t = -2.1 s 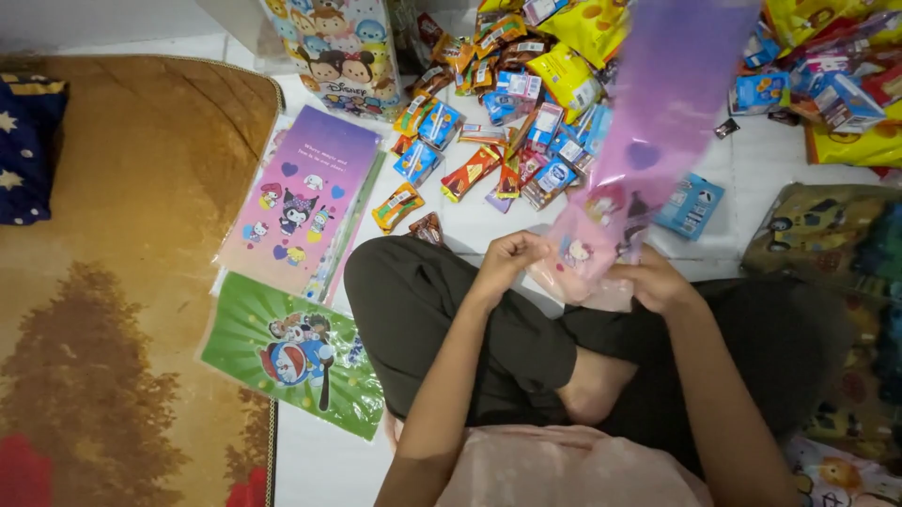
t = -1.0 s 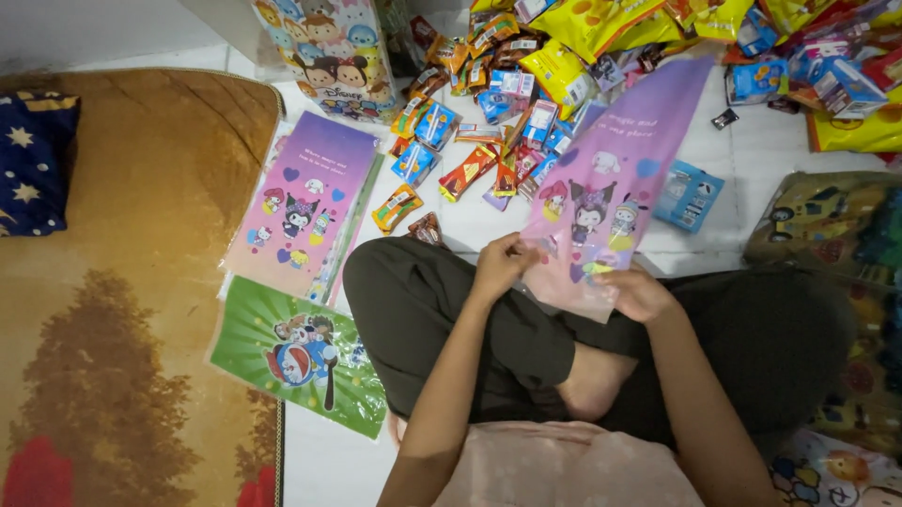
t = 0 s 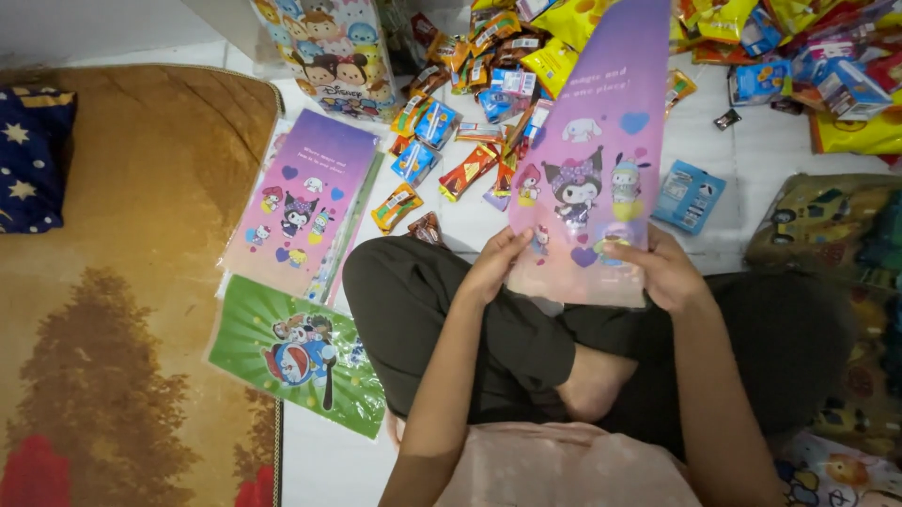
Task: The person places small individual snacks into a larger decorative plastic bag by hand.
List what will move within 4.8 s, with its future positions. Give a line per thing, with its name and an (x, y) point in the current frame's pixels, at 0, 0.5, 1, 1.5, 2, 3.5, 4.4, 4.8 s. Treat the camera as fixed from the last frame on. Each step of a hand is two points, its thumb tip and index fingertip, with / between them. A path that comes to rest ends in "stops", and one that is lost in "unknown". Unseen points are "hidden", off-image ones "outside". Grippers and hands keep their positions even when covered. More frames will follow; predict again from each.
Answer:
pink and purple Sanrio plastic bag: (595, 162) (573, 140) (568, 149) (549, 149) (549, 124) (590, 108) (615, 187) (626, 180)
left hand: (535, 229)/(542, 225) (536, 235)/(545, 230) (517, 233)/(550, 234) (540, 237)/(543, 231) (562, 256)/(555, 221) (565, 241)/(552, 222) (542, 224)/(534, 205) (555, 189)/(538, 149)
right hand: (602, 243)/(606, 220) (602, 233)/(608, 214) (607, 236)/(613, 219) (584, 247)/(591, 221) (593, 235)/(607, 205) (621, 229)/(634, 189) (614, 228)/(629, 204) (709, 174)/(746, 136)

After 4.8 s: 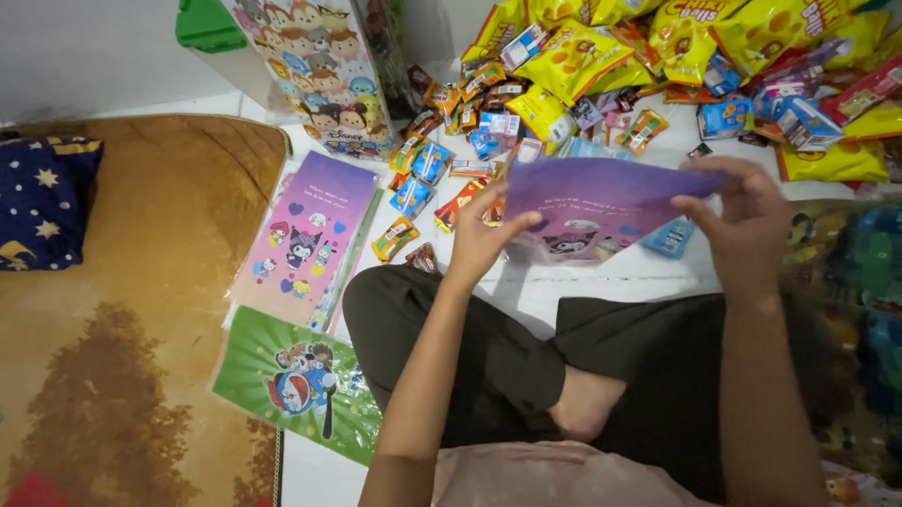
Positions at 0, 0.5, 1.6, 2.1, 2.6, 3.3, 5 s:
pink and purple Sanrio plastic bag: (599, 207) (596, 217) (573, 223) (589, 222) (596, 197) (618, 182) (602, 174)
small dark candy packet: (700, 151) (700, 151) (700, 151) (700, 151) (700, 151) (700, 151) (694, 78)
left hand: (536, 217)/(520, 182) (549, 184)/(544, 154) (521, 200)/(548, 204) (535, 210)/(536, 212) (530, 231)/(547, 170) (569, 239)/(555, 228) (535, 227)/(565, 232)
right hand: (671, 199)/(699, 165) (706, 171)/(705, 182) (663, 210)/(662, 195) (672, 247)/(666, 162) (675, 227)/(658, 166) (721, 156)/(719, 141) (673, 94)/(677, 84)

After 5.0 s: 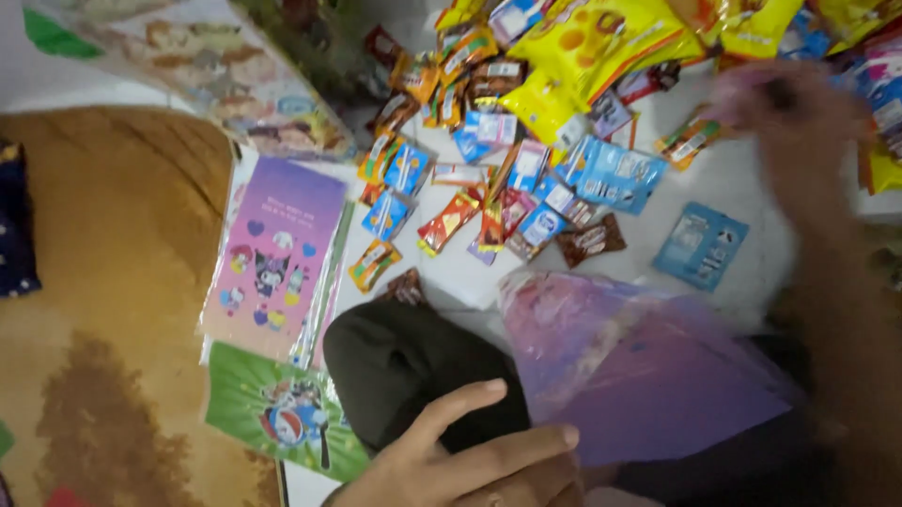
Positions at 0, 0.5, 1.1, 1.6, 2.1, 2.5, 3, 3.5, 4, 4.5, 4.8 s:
pink and purple Sanrio plastic bag: (634, 366) (610, 429) (618, 339) (618, 339) (618, 339) (618, 339) (618, 339) (604, 352) (594, 316) (596, 290) (560, 230)
yellow Chiki Balls snack bag: (592, 39) (592, 39) (592, 39) (592, 39) (589, 23) (591, 24) (487, 242) (666, 444) (609, 458) hidden hidden
left hand: (531, 488)/(575, 468) outside (446, 445)/(419, 387) (475, 300)/(468, 275) (480, 281)/(484, 259) (477, 279)/(479, 263) (364, 454)/(343, 227) outside/(460, 323) (545, 477)/(532, 349) (510, 444)/(515, 401) (420, 333)/(425, 292)
right hand: (735, 93)/(743, 80) (754, 471)/(654, 415) (886, 343)/(856, 318) (700, 188)/(719, 155) (618, 54)/(625, 64) (651, 28)/(676, 51) (720, 269)/(747, 242) (767, 449)/(787, 399) (780, 386)/(772, 378) (767, 367)/(780, 313) (642, 303)/(658, 276)

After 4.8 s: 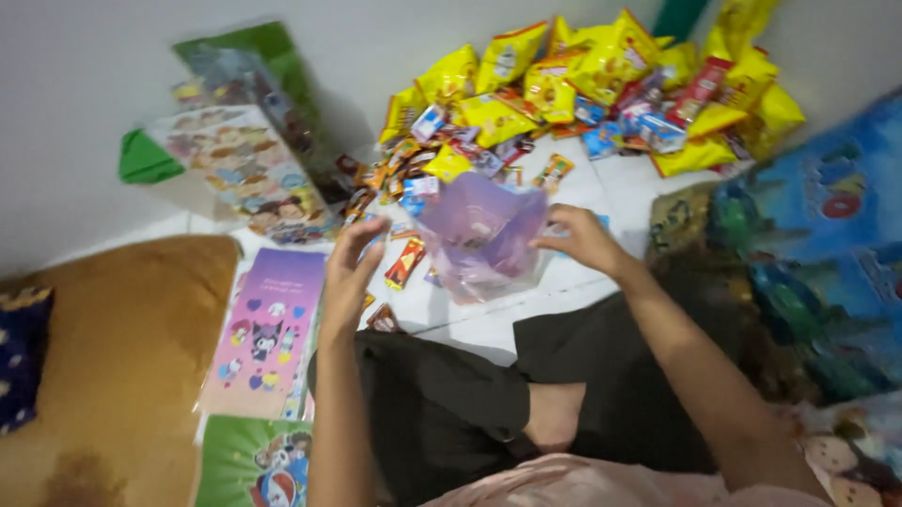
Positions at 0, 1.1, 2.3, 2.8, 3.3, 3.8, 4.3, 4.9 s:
pink and purple Sanrio plastic bag: (482, 237) outside outside outside hidden hidden hidden hidden
pink and purple Sanrio plastic bag: (265, 335) (265, 335) (265, 335) (265, 335) (265, 335) (264, 333) (263, 331) (272, 299)
left hand: (381, 245)/(381, 223) (449, 304)/(453, 295) outside outside/(901, 378) (428, 280)/(416, 256) (313, 326)/(302, 309) (306, 311)/(296, 300) (268, 309)/(269, 296)
right hand: (532, 245)/(537, 228) outside outside outside (618, 346)/(613, 342) (545, 327)/(540, 314) (550, 329)/(546, 314) (540, 330)/(538, 317)

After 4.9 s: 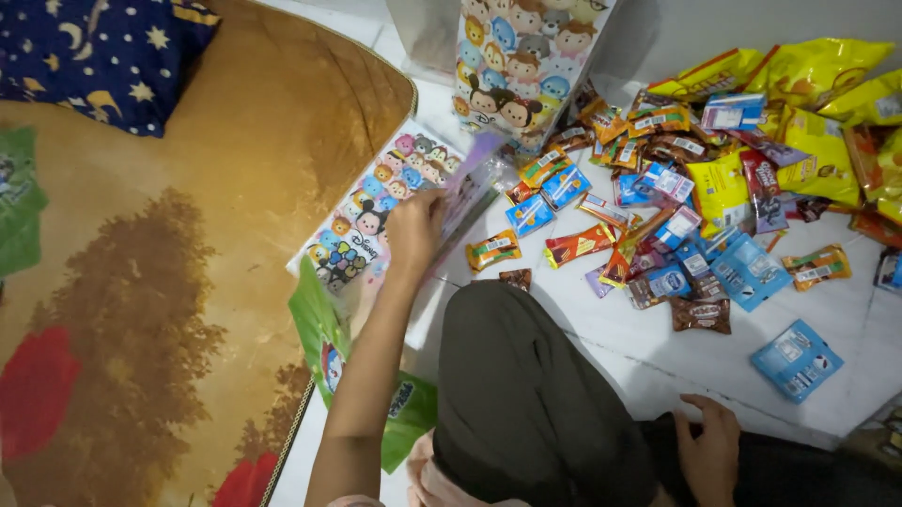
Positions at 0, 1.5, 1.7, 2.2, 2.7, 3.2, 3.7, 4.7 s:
pink and purple Sanrio plastic bag: (448, 200) (395, 245) (393, 246) (604, 270) (729, 426) (742, 351) (705, 311) (716, 305)
left hand: (437, 206)/(446, 193) (443, 231)/(440, 242) (432, 231)/(439, 236) (557, 284)/(596, 293) (719, 493)/(699, 496) (649, 350)/(654, 351) (600, 327)/(614, 319) (656, 363)/(659, 309)
right hand: (678, 413)/(682, 398) (686, 423)/(691, 407) (684, 422)/(689, 407) (677, 392)/(675, 380) (793, 372)/(685, 347) (744, 346)/(750, 329) (711, 372)/(731, 335) (684, 379)/(708, 367)

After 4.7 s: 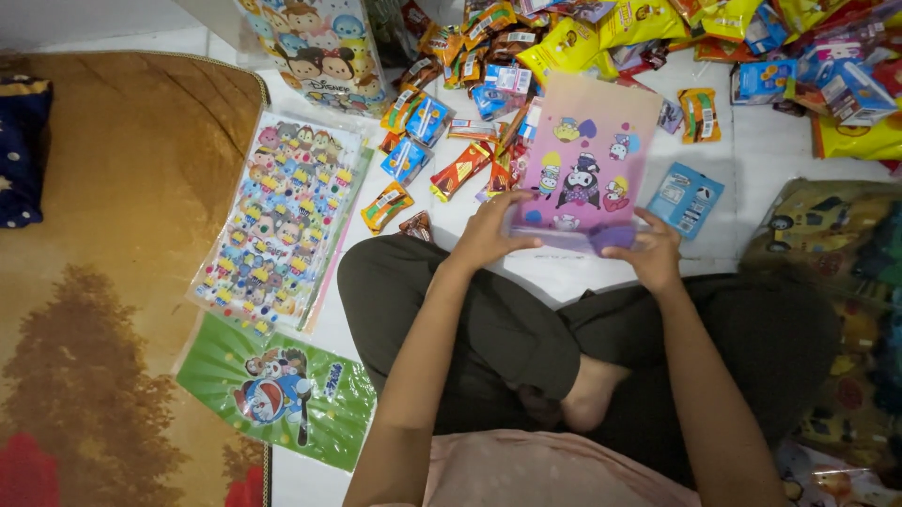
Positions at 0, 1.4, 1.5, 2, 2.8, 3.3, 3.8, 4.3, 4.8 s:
small blue and pink milk carton: (406, 161) (406, 161) (406, 161) (406, 161) (409, 150) (408, 126) (570, 215) (554, 248) (536, 245)
left hand: (546, 243)/(536, 193) (520, 255)/(556, 224) (520, 258)/(555, 223) (531, 262)/(554, 223) (410, 166)/(390, 149) (411, 130)/(405, 136) (589, 220)/(585, 182) (546, 266)/(560, 236) (519, 198)/(512, 179)
right hand: (603, 252)/(622, 233) (634, 227)/(634, 211) (616, 241)/(626, 221) (624, 252)/(605, 246) (613, 253)/(603, 240) (614, 250)/(602, 235) (610, 250)/(602, 234) (619, 255)/(607, 233) (615, 246)/(603, 233)

